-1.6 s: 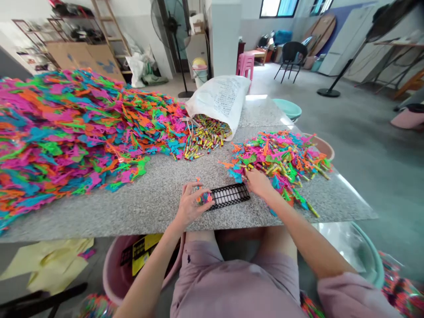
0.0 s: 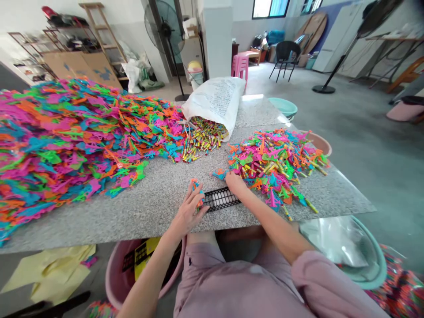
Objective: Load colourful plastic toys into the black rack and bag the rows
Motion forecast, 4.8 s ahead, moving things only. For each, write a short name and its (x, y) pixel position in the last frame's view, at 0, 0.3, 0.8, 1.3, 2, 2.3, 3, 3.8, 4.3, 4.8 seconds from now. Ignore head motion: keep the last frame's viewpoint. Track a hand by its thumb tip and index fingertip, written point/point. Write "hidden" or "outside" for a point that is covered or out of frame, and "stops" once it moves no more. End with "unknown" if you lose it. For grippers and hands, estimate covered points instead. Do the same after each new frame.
blue and orange toy bunch: (221, 175) (215, 189) (203, 195) (199, 195) hidden hidden hidden hidden hidden hidden
green and orange toy bunch: hidden hidden hidden (242, 168) (208, 187) (200, 186) hidden hidden hidden hidden
orange and blue toy bunch: hidden hidden hidden hidden hidden hidden hidden (213, 198) (202, 193) hidden
pink and green toy bunch: hidden hidden hidden hidden hidden hidden hidden hidden (237, 169) (218, 179)
left hand: (206, 206)/(207, 200) (206, 206)/(206, 200) (207, 206)/(208, 191) stops
right hand: (229, 180)/(225, 176) (209, 202)/(214, 192) (207, 210)/(205, 197) (242, 174)/(242, 170) (205, 189)/(204, 187) (200, 188)/(200, 187) unknown

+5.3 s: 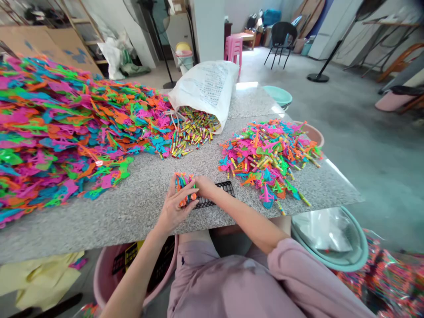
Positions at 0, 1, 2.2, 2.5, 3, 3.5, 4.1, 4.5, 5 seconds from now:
pink toy bunch: hidden hidden hidden hidden (223, 156) (218, 188) (214, 195) (210, 188) (200, 196)
right hand: (195, 191)/(192, 187) (198, 205)/(201, 205) unknown

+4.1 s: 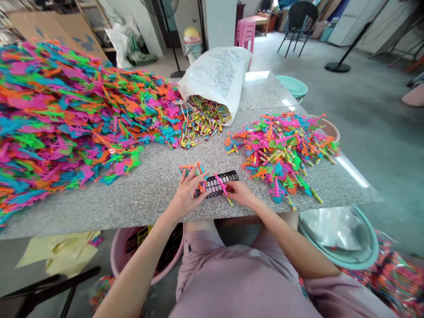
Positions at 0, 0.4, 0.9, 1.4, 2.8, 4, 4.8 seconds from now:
pink toy bunch: (222, 185) (219, 178) (208, 186) (204, 187) (204, 188) hidden hidden
pink, blue and orange toy bunch: (230, 143) (230, 143) (230, 143) (228, 140) (222, 155) (208, 186) (208, 186)
right hand: (225, 196)/(223, 192) (215, 190)/(215, 190) (209, 195)/(206, 190) (231, 151)/(231, 149) (228, 165)/(231, 163) (209, 194)/(211, 190) (209, 190)/(210, 187)

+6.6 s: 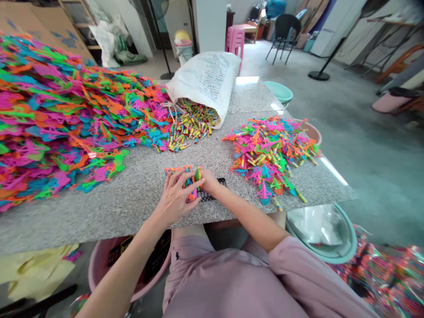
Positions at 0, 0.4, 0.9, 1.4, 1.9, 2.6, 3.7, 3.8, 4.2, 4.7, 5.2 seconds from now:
blue and pink toy bunch: (264, 193) (264, 193) (212, 187) (199, 190) (200, 188) (197, 191) hidden hidden hidden hidden hidden
pink and blue toy bunch: hidden hidden hidden hidden hidden (229, 174) (200, 189) (200, 189) hidden hidden hidden
pink and blue toy bunch: hidden hidden hidden hidden hidden hidden (247, 175) (248, 175) (216, 186) (199, 194) (200, 191)
left hand: (197, 196)/(203, 183) (198, 193)/(200, 184) (199, 197)/(200, 185) (205, 196)/(204, 178) (204, 194)/(203, 181) (204, 199)/(202, 189) (204, 196)/(204, 191) (204, 197)/(204, 191) (202, 198)/(205, 191) (201, 200)/(210, 182) (208, 197)/(206, 189)
right hand: (193, 182)/(191, 183) (274, 203)/(276, 196) (205, 197)/(206, 193) (199, 196)/(199, 195) (207, 203)/(204, 193) (230, 182)/(227, 180) (262, 169)/(257, 168) (258, 170)/(251, 168) (206, 198)/(208, 200) (202, 198)/(201, 194) (256, 185)/(249, 183)

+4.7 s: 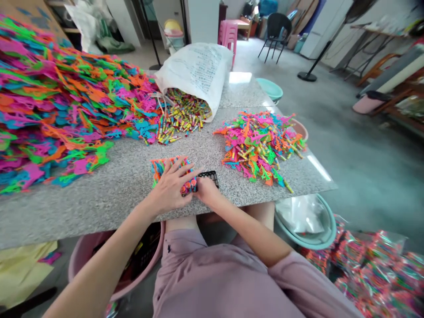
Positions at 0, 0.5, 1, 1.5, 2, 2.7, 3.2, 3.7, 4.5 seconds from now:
black plastic rack: (192, 184) (193, 184) (190, 185) (193, 183) (191, 185) (185, 186) (187, 187) (185, 191) (191, 188)
green and orange toy bunch: hidden (244, 169) (216, 175) (213, 166) (199, 172) (203, 169) (195, 172) (196, 172) (200, 170)
left hand: (191, 190)/(201, 172) (199, 187)/(197, 180) (197, 190)/(194, 181) (194, 190)/(194, 181) (194, 191)/(194, 182) (194, 192)/(195, 184) (193, 187)/(196, 180) (103, 197)/(115, 180) (173, 200)/(158, 187)
right hand: (193, 190)/(192, 187) (247, 177)/(240, 174) (235, 174)/(225, 173) (205, 182)/(207, 181) (194, 177)/(193, 174) (197, 175)/(195, 174) (194, 171)/(193, 168) (201, 182)/(196, 176) (206, 188)/(198, 183)

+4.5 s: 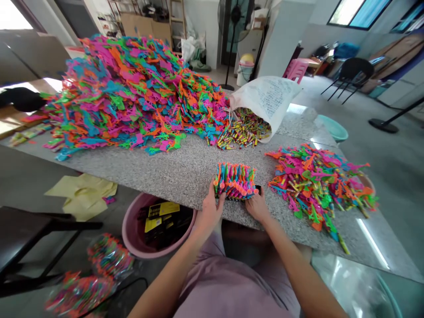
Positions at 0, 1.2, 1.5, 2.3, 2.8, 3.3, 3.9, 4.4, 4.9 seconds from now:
black plastic rack: (238, 192) (239, 192) (243, 190) (246, 187) stops
green and orange toy bunch: (252, 179) (252, 179) (254, 176) (258, 173) stops
green plastic toy: (201, 179) (201, 179) (201, 179) (201, 179) (201, 181) (217, 211) (228, 218) (227, 219) (224, 206)
small striped stick: hidden hidden hidden (222, 200) (219, 198) (222, 205) (237, 214) (232, 213) (238, 216)
left hand: (224, 195)/(215, 179) (205, 194)/(186, 184) (227, 201)/(228, 199) (225, 204)/(222, 206) (200, 187)/(200, 180) (218, 212)/(211, 200) (239, 220)/(236, 216) (239, 219)/(236, 216) (223, 214)/(214, 202)
right hand: (247, 197)/(240, 190) (257, 196)/(257, 186) (260, 191)/(257, 185) (241, 208)/(238, 200) (223, 203)/(217, 199) (226, 209)/(219, 204) (250, 221)/(240, 215) (247, 228)/(237, 214) (235, 218)/(233, 215)

